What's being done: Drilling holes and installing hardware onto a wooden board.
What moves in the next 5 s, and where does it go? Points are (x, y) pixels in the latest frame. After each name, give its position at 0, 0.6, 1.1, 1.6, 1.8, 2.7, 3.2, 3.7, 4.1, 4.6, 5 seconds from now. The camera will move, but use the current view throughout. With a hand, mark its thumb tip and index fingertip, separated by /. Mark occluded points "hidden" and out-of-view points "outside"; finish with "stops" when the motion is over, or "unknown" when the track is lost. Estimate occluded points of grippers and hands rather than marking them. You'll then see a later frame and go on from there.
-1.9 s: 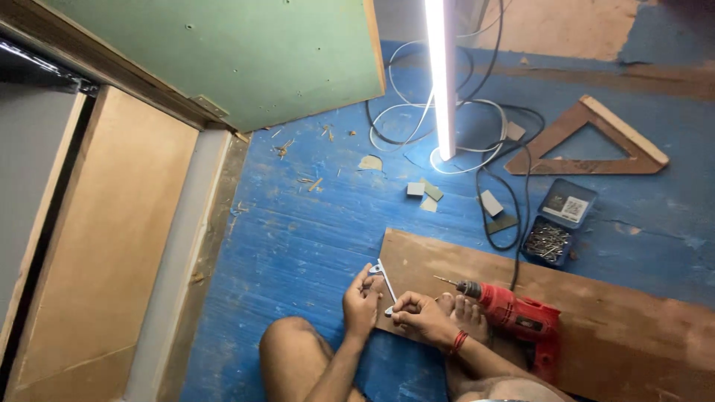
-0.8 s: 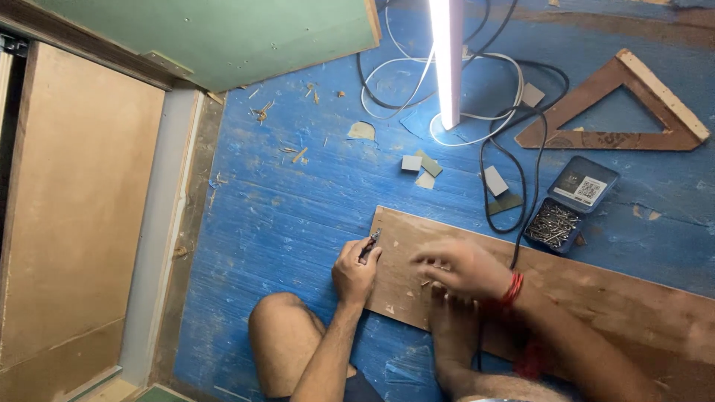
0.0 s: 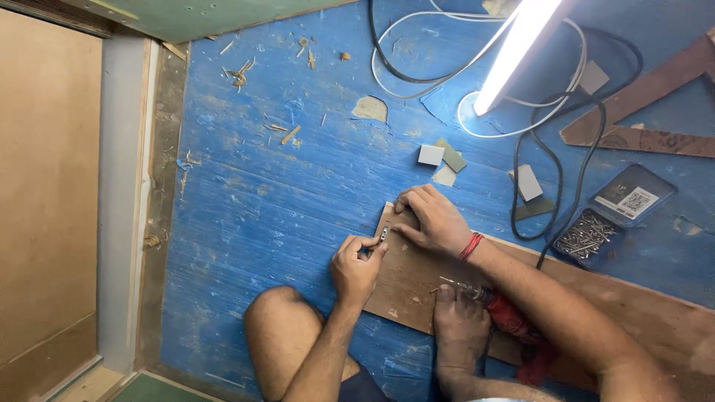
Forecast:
metal bracket: (381, 238) (383, 235) (383, 235) (384, 235) (386, 235) (385, 240) (373, 258) (370, 261) stops
left hand: (385, 244)/(376, 241) (387, 241)/(377, 240) (385, 239)/(376, 239) (386, 240)/(378, 241) (386, 240)/(379, 240) (385, 241)/(378, 243) (361, 290)/(356, 281) (364, 290)/(355, 288) (359, 292)/(350, 291) stops
right hand: (395, 228)/(402, 208) (394, 225)/(399, 205) (394, 225)/(401, 207) (394, 226)/(402, 207) (395, 227)/(402, 207) (389, 228)/(401, 209) (384, 231)/(396, 210) stops

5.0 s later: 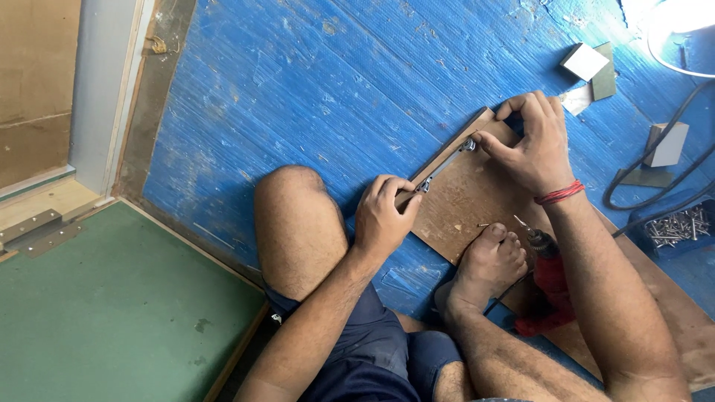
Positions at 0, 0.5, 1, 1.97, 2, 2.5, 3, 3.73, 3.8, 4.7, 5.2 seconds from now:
metal bracket: (445, 164) (448, 162) (455, 155) (463, 147) (463, 147) (466, 135) (464, 133) (462, 135) (464, 136) (468, 141) (471, 137)
red electric drill: (550, 279) (550, 279) (550, 279) (550, 279) (550, 279) (550, 279) (563, 277) (589, 270) (594, 270) (701, 112) outside
small screw: hidden hidden hidden hidden hidden (514, 211) (500, 191) (491, 186) (493, 184) (499, 59) (499, 59)
left hand: (417, 196)/(407, 188) (414, 195)/(407, 186) (437, 164)/(435, 153) (456, 157)/(444, 153) (456, 157)/(444, 153) (459, 150)/(447, 128) (459, 144)/(450, 124) (458, 146)/(448, 127) (459, 146)/(448, 128) (460, 153)/(453, 138) (464, 147)/(456, 132)
right hand: (478, 135)/(503, 120) (477, 135)/(503, 117) (479, 138)/(503, 120) (579, 159)/(581, 154) (587, 169)/(589, 164) (574, 329)/(557, 321) (574, 317)/(556, 298) (578, 298)/(545, 276) (584, 298)/(551, 278) (612, 279)/(674, 213) (583, 266)/(642, 204)

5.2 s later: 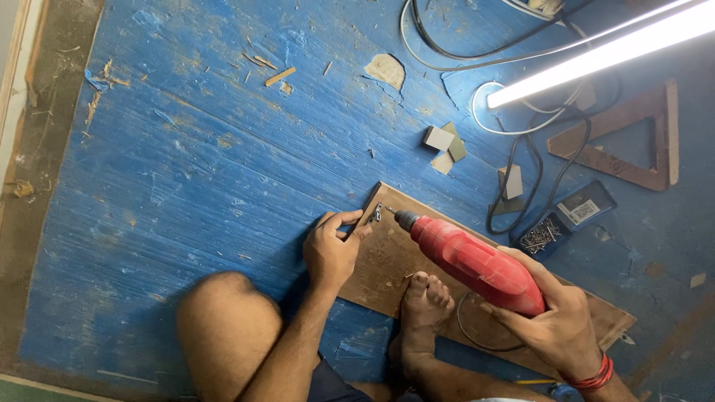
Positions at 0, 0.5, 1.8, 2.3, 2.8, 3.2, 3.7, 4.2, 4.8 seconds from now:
red electric drill: (475, 264) (497, 263) (609, 348) (609, 348) (609, 348) (609, 348) (609, 348) (626, 320) (564, 294)
small screw: (372, 153) (372, 153) hidden (427, 190) (414, 218) (418, 218) (429, 207) (432, 203) (431, 201)
right hand: (486, 308)/(504, 248) (511, 282)/(482, 279) (365, 142)/(376, 136) (438, 192)/(430, 185) (421, 222)/(420, 216) (434, 225)/(432, 212) (538, 294)/(512, 282) (518, 289)/(499, 269) (521, 278)/(493, 271)

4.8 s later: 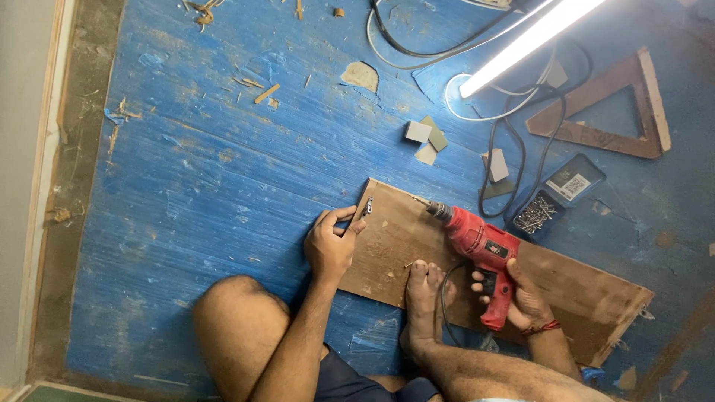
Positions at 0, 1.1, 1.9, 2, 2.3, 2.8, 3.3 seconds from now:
red electric drill: (481, 241) (378, 224) (390, 212) (391, 211) (379, 209) (368, 220) (363, 215)
small screw: (414, 197) (334, 198) (329, 188) (329, 187) (333, 188) (313, 190) (310, 186)
right hand: (512, 263)/(486, 259) (501, 279)/(507, 218) (486, 270)/(478, 204) (485, 269)/(477, 204) (491, 277)/(476, 205) (482, 273)/(466, 211) (480, 269)/(460, 208)

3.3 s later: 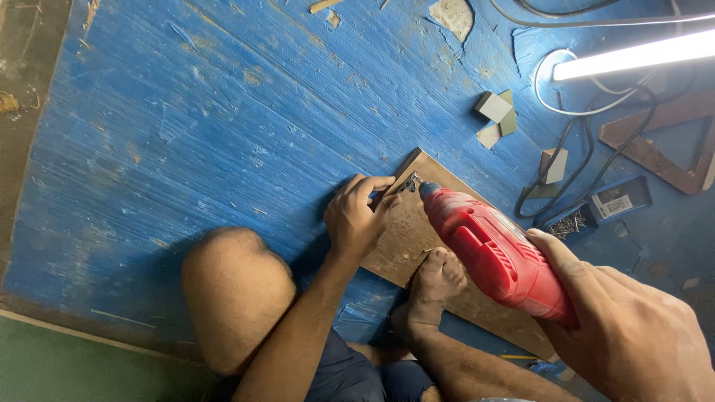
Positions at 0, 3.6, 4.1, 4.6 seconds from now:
metal bracket: (407, 186) (415, 172) stops
red electric drill: (495, 252) hidden hidden (480, 252)
left hand: (403, 196)/(389, 179) (409, 180)/(396, 164) stops

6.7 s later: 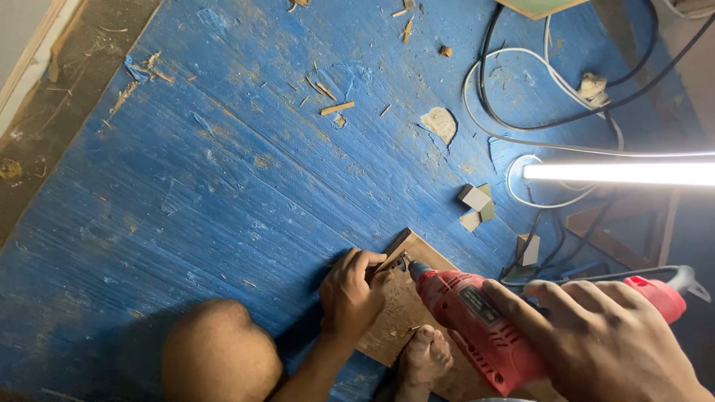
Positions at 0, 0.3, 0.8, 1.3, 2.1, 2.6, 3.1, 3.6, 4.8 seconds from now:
red electric drill: (480, 322) (490, 336) (536, 399) (528, 394) (532, 395) (529, 387) (521, 385) (531, 386) (532, 388)
left hand: (388, 270)/(379, 256) (395, 272)/(383, 257) (375, 283)/(376, 274) (375, 295)/(368, 286) (372, 293)/(365, 290) (369, 294)/(360, 284) (363, 295)/(356, 293) stops
right hand: (540, 332)/(494, 282) (557, 343)/(496, 297) outside/(567, 389) outside/(553, 378) outside/(559, 379) outside/(555, 372) outside/(547, 370) outside/(555, 369) outside/(553, 375)

